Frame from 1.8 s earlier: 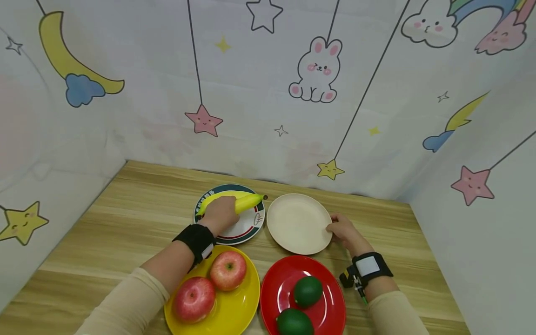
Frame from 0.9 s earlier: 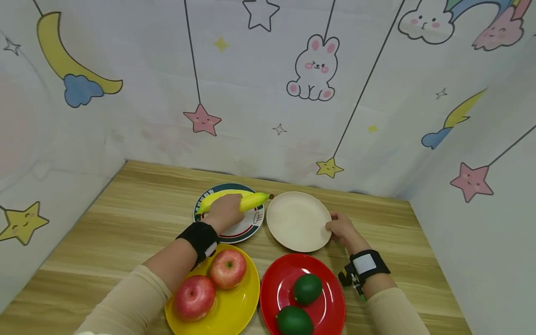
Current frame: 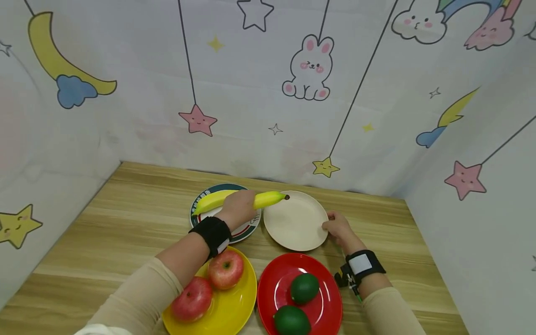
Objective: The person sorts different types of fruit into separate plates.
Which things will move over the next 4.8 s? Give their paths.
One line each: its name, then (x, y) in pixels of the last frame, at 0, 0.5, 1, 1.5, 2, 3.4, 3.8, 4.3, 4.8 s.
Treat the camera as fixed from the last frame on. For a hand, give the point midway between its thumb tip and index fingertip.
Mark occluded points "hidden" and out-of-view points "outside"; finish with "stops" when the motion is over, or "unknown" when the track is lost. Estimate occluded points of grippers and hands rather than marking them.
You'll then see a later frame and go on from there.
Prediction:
yellow banana: (260, 200) (266, 198) (281, 201) (292, 206) (299, 213) (298, 230) stops
left hand: (251, 206) (255, 205) (268, 206) (278, 210) (285, 215) (292, 229) (293, 228) (297, 228) (300, 228)

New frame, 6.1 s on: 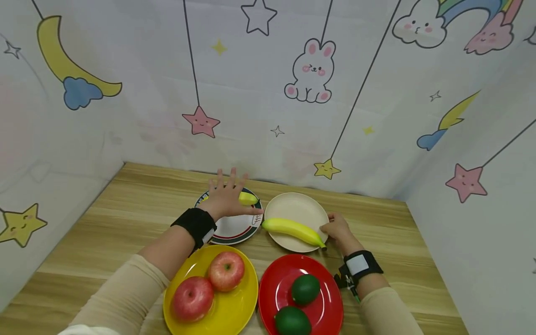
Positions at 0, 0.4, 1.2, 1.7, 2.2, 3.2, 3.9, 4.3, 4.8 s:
yellow banana: (243, 197) (243, 197) (243, 197) (234, 196) (234, 195) (232, 196) (233, 193) (236, 189) (243, 188)
left hand: (249, 191) (236, 188) (233, 200) (233, 201) (225, 199) (222, 203) (225, 202) (231, 198) (238, 198)

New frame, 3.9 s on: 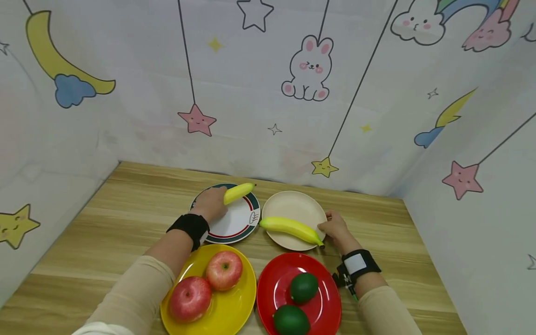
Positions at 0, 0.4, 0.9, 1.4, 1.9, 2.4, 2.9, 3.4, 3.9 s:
yellow banana: (229, 195) (233, 190) (240, 190) (252, 191) (264, 190) (277, 190) (291, 197) (299, 204) hidden
left hand: (223, 201) (228, 197) (235, 197) (247, 198) (258, 196) (269, 196) (280, 201) (288, 203) unknown

